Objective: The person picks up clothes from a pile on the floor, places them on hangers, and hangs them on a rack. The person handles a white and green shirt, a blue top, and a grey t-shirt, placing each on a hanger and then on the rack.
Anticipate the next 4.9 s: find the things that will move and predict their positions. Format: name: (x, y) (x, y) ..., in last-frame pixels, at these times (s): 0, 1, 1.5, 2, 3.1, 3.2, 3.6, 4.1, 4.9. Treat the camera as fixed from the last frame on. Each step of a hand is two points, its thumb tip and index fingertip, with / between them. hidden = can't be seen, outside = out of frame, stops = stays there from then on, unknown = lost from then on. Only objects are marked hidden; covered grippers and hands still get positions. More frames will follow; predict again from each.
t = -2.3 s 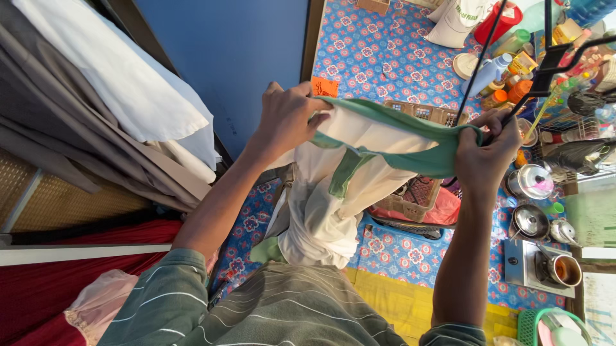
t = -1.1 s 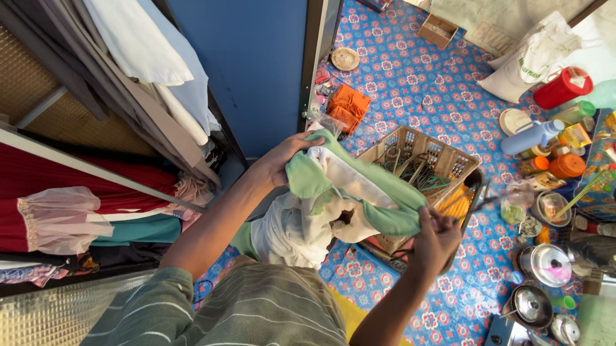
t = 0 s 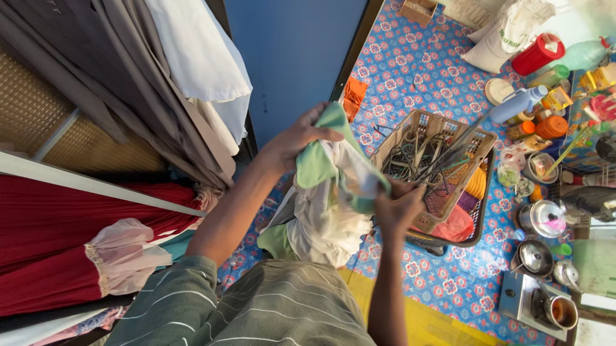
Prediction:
white garment with green collar: (325, 192) (395, 192) (411, 194) (406, 203) (397, 197) (396, 194) (380, 189) (403, 190) (419, 190)
black plastic hanger: (452, 154) (549, 136) (537, 212) (457, 152) (458, 166) (454, 155) (437, 122) (438, 102) (444, 94)
left hand: (340, 134)/(342, 112) (394, 130)/(435, 101) (416, 128)/(453, 98) (423, 158)/(453, 125) (425, 137)/(429, 132) (415, 130)/(422, 122) (391, 106)/(400, 101) (406, 95)/(409, 95) (404, 98)/(416, 94)
right hand: (380, 182)/(398, 180) (478, 169)/(509, 171) (548, 246)/(534, 266) (460, 177)/(452, 199) (503, 191)/(471, 187) (456, 174)/(440, 169) (444, 179)/(443, 171) (470, 183)/(470, 168) (489, 169)/(485, 154)

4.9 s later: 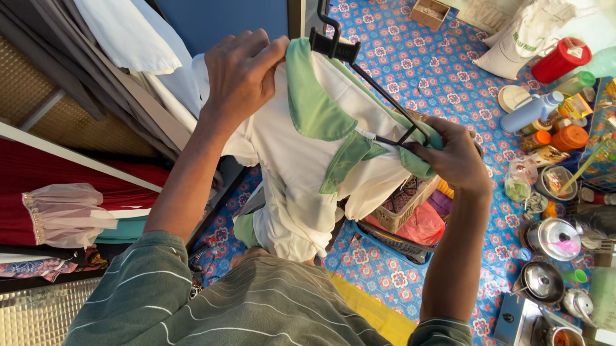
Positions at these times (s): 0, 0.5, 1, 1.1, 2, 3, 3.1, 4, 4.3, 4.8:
white garment with green collar: (318, 159) (300, 147) (257, 143) (247, 144) (244, 136) (301, 155) (294, 148) (294, 145) (325, 109) (338, 107)
black plastic hanger: (337, 53) (290, 38) (276, 56) (272, 54) (289, 49) (369, 64) (358, 54) (372, 45) (368, 29) (371, 23)
left hand: (279, 50)/(283, 43) (237, 43)/(246, 38) (230, 58)/(233, 47) (224, 56)/(230, 44) (245, 47)/(252, 39) (285, 57)/(291, 49) (276, 50)/(280, 46) (228, 46)/(232, 21) (303, 132)/(286, 87) (277, 148)/(252, 124)
right hand: (410, 147)/(408, 131) (397, 144)/(394, 139) (362, 89)/(356, 96) (328, 81)/(326, 87) (334, 95)/(324, 68) (405, 117)/(407, 105) (408, 120)/(409, 104) (400, 98)/(413, 115) (486, 8)/(495, 37) (501, 19)/(483, 19)

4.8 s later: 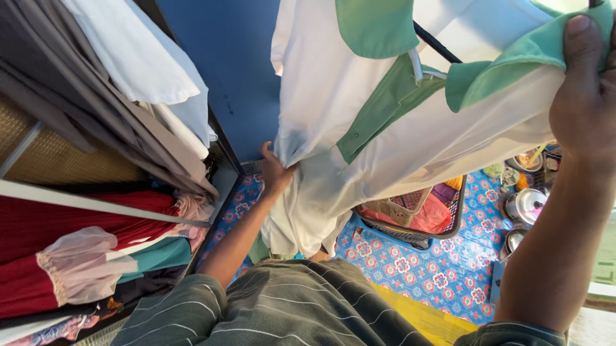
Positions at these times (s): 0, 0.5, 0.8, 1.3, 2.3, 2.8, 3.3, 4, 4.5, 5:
white garment with green collar: (380, 120) (384, 98) (369, 150) (358, 153) (334, 180) (374, 181) (381, 183) (331, 126) (346, 108) (333, 147)
black plastic hanger: (435, 43) (569, 3) (493, 41) (458, 73) (394, 127) (416, 124) (404, 130) (413, 34) outside (417, 106)
left hand: (299, 160)/(270, 140) (240, 104)/(226, 96) (296, 175)/(279, 155) (273, 141)/(269, 135) (317, 109)/(324, 102) (338, 105)/(349, 104) (330, 133)/(333, 129) (314, 163)/(291, 143) (267, 130)/(261, 121) (290, 179)/(289, 169)
right hand: (587, 42)/(558, 39) (596, 69)/(577, 85) (518, 109)/(516, 128) (482, 130)/(487, 145) (425, 175)/(428, 177) (457, 182)/(455, 176) (447, 164)/(444, 160) (431, 100)/(428, 102) (461, 134)/(453, 129) (412, 168)/(411, 168)

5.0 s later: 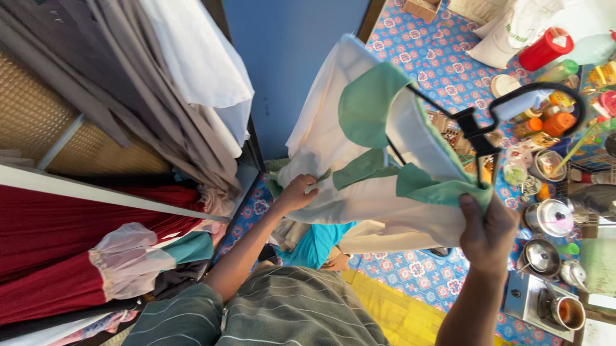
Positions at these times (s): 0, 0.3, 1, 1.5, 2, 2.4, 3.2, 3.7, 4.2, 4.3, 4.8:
white garment with green collar: (371, 163) (386, 177) (375, 179) (381, 178) (394, 178) (405, 169) (324, 120) (287, 154) (257, 164) (245, 162) (248, 132)
black plastic hanger: (475, 133) (468, 150) (457, 141) (464, 142) (476, 146) (489, 137) (431, 24) (333, 78) (241, 82) (215, 82) (243, 117)
left hand: (318, 190)/(316, 180) (374, 248)/(388, 238) unknown
right hand: (467, 194)/(464, 193) (471, 200)/(469, 195) (465, 193)/(463, 193) (469, 195)/(466, 191) (479, 197)/(475, 195) (487, 188)/(481, 183) (440, 102)/(436, 111) (372, 115)/(373, 114) (302, 80)/(298, 58) (292, 76)/(292, 49) (235, 160)/(237, 157)

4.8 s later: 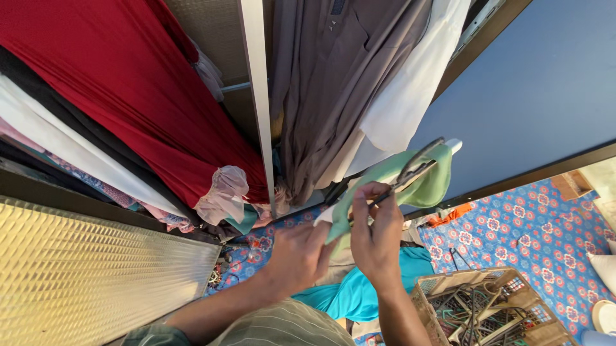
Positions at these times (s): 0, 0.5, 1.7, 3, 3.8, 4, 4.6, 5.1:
white garment with green collar: (390, 183) (400, 233) (319, 124) (147, 31) (108, 42) (137, 36) (129, 68) (176, 71)
black plastic hanger: (409, 175) (521, 221) outside outside outside outside outside hidden
left hand: (340, 245)/(332, 234) (336, 183)/(340, 171) (222, 163)/(219, 143) (80, 4)/outside outside outside (23, 29)/outside (156, 101)/(112, 80)
right hand: (364, 193)/(364, 191) (489, 261)/(479, 263) (369, 39)/(371, 44) outside outside outside outside (247, 153)/(257, 150)

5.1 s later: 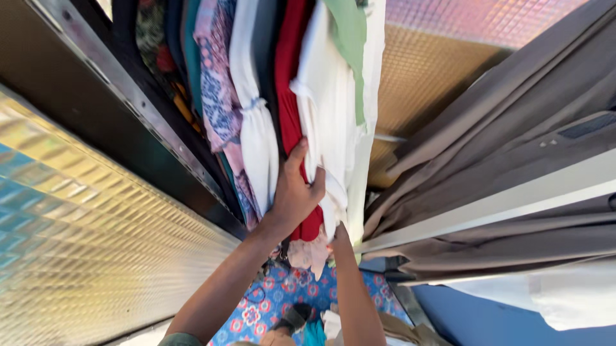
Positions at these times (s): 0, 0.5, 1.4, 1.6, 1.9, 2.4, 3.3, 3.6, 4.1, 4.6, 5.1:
white garment with green collar: (332, 125) (329, 119) (339, 118) (328, 111) (295, 140) stops
turquoise blue top: (314, 333) (314, 333) (314, 333) (314, 333) (314, 333) (314, 333) (314, 333) (314, 333) (314, 333) outside outside
left hand: (320, 168)/(301, 141) (305, 173)/(289, 149) (334, 199)/(353, 168) (325, 199)/(342, 167) (322, 235)/(335, 209) outside outside outside outside outside outside
right hand: (340, 214)/(348, 213) (352, 133)/(346, 130) (335, 135)/(325, 133) (340, 146)/(333, 143) (356, 171)/(351, 165) outside/(396, 328) outside outside outside outside outside

